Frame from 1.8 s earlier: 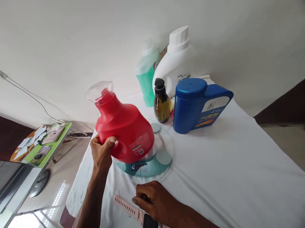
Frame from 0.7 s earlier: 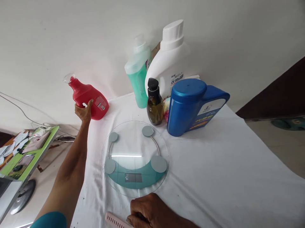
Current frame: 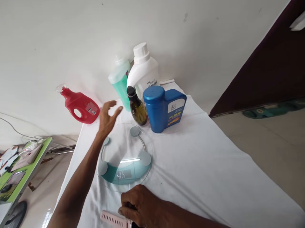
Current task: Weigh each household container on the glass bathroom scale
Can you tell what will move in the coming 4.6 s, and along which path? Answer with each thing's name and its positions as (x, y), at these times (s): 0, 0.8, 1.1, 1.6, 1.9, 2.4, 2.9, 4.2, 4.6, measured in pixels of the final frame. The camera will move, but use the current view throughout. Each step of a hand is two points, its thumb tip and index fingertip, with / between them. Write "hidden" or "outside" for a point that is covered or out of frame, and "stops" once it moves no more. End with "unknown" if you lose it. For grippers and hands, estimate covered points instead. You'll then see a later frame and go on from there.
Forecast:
dark olive pump bottle: (137, 109) (114, 112) (104, 142) (109, 148) (108, 148) (108, 148) (108, 148) (99, 102) (99, 100)
left hand: (121, 107)/(117, 103) (110, 105)/(108, 109) (98, 134)/(95, 140) (107, 145)/(105, 145) (81, 158)/(83, 146) (71, 168)/(82, 164) (109, 175)/(94, 149) (107, 104)/(98, 104) (107, 103)/(97, 104)

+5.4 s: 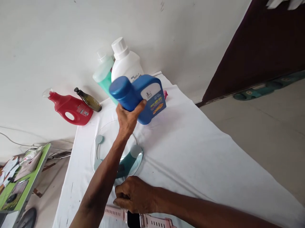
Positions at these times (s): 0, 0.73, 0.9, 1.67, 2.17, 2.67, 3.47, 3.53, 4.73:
blue plastic bottle: (142, 99) (95, 140) (96, 140) (97, 141) (97, 141) (96, 140) (84, 113) (83, 113) (65, 113)
white detergent jug: (127, 66) (127, 66) (127, 66) (127, 66) (127, 66) (127, 66) (127, 66) (127, 66) (128, 75)
left hand: (145, 100)/(136, 99) (96, 145)/(91, 142) (96, 146)/(91, 141) (72, 164)/(85, 162) (74, 168)/(81, 155) (100, 143)/(95, 141) (86, 112)/(81, 114) (86, 113)/(81, 114) (121, 80)/(118, 88)
right hand: (117, 205)/(129, 202) (116, 205)/(125, 206) (116, 205)/(125, 206) (115, 204)/(124, 206) (115, 205)/(124, 206) (115, 203)/(124, 205) (117, 204)/(124, 206) (117, 204)/(125, 206) (118, 208)/(128, 203)

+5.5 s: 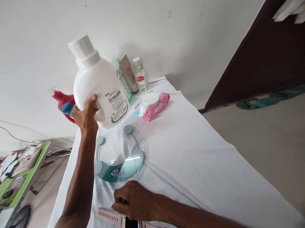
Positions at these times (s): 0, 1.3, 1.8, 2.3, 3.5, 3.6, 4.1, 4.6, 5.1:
white detergent jug: (100, 90) (89, 140) (89, 140) (77, 137) (65, 132) stops
pink wet wipes pack: (153, 106) (153, 106) (153, 106) (153, 106) (153, 106) (153, 106) (154, 104) (133, 104) (109, 152)
left hand: (93, 95)/(90, 105) (75, 167)/(86, 173) (54, 186)/(71, 162) (56, 143)/(61, 156) (35, 143)/(44, 142) (39, 138)/(29, 140) (158, 112)/(144, 98) (130, 104)/(125, 108) (104, 158)/(95, 153)
right hand: (115, 211)/(126, 209) (111, 210)/(122, 210) (111, 209)/(124, 209) (113, 209)/(124, 210) (112, 211)/(122, 211) (112, 211)/(123, 210) (111, 214)/(119, 206) (113, 213)/(123, 210) (113, 210)/(124, 209)

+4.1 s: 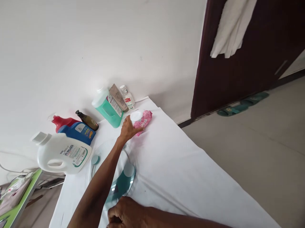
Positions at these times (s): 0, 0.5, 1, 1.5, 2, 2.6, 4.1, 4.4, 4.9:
pink wet wipes pack: (141, 120) (123, 122) (103, 170) (102, 172) (102, 172) (100, 170) (65, 194) (56, 200) (56, 200)
left hand: (145, 127)/(133, 116) (120, 123)/(116, 126) (99, 175)/(91, 172) (56, 197)/(68, 187) (61, 195)/(74, 189) (103, 175)/(89, 162) (68, 194)/(56, 198) (78, 173)/(62, 169) (109, 110)/(106, 115)

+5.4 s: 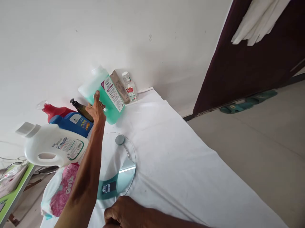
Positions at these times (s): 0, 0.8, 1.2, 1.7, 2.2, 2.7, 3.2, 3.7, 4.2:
translucent jug of green liquid: (104, 96) (73, 156) (75, 151) (76, 148) (76, 148) (75, 150) (67, 137) (71, 116) (81, 114)
left hand: (96, 90)/(95, 103) (46, 175)/(56, 186) (29, 211)/(64, 179) (68, 196)/(75, 215) (70, 194)/(75, 213) (48, 197)/(67, 177) (53, 144)/(53, 157) (55, 116)/(60, 127) (66, 113)/(75, 122)

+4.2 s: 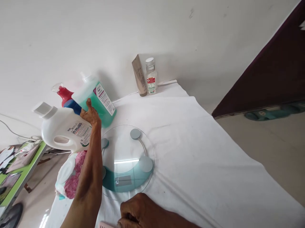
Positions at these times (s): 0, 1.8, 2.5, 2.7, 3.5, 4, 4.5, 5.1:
tan squeeze tube: (140, 75) (97, 126) (96, 137) (96, 139) (96, 139) (97, 136) (104, 100) (105, 100)
left hand: (82, 98)/(90, 108) (96, 125)/(94, 133) unknown

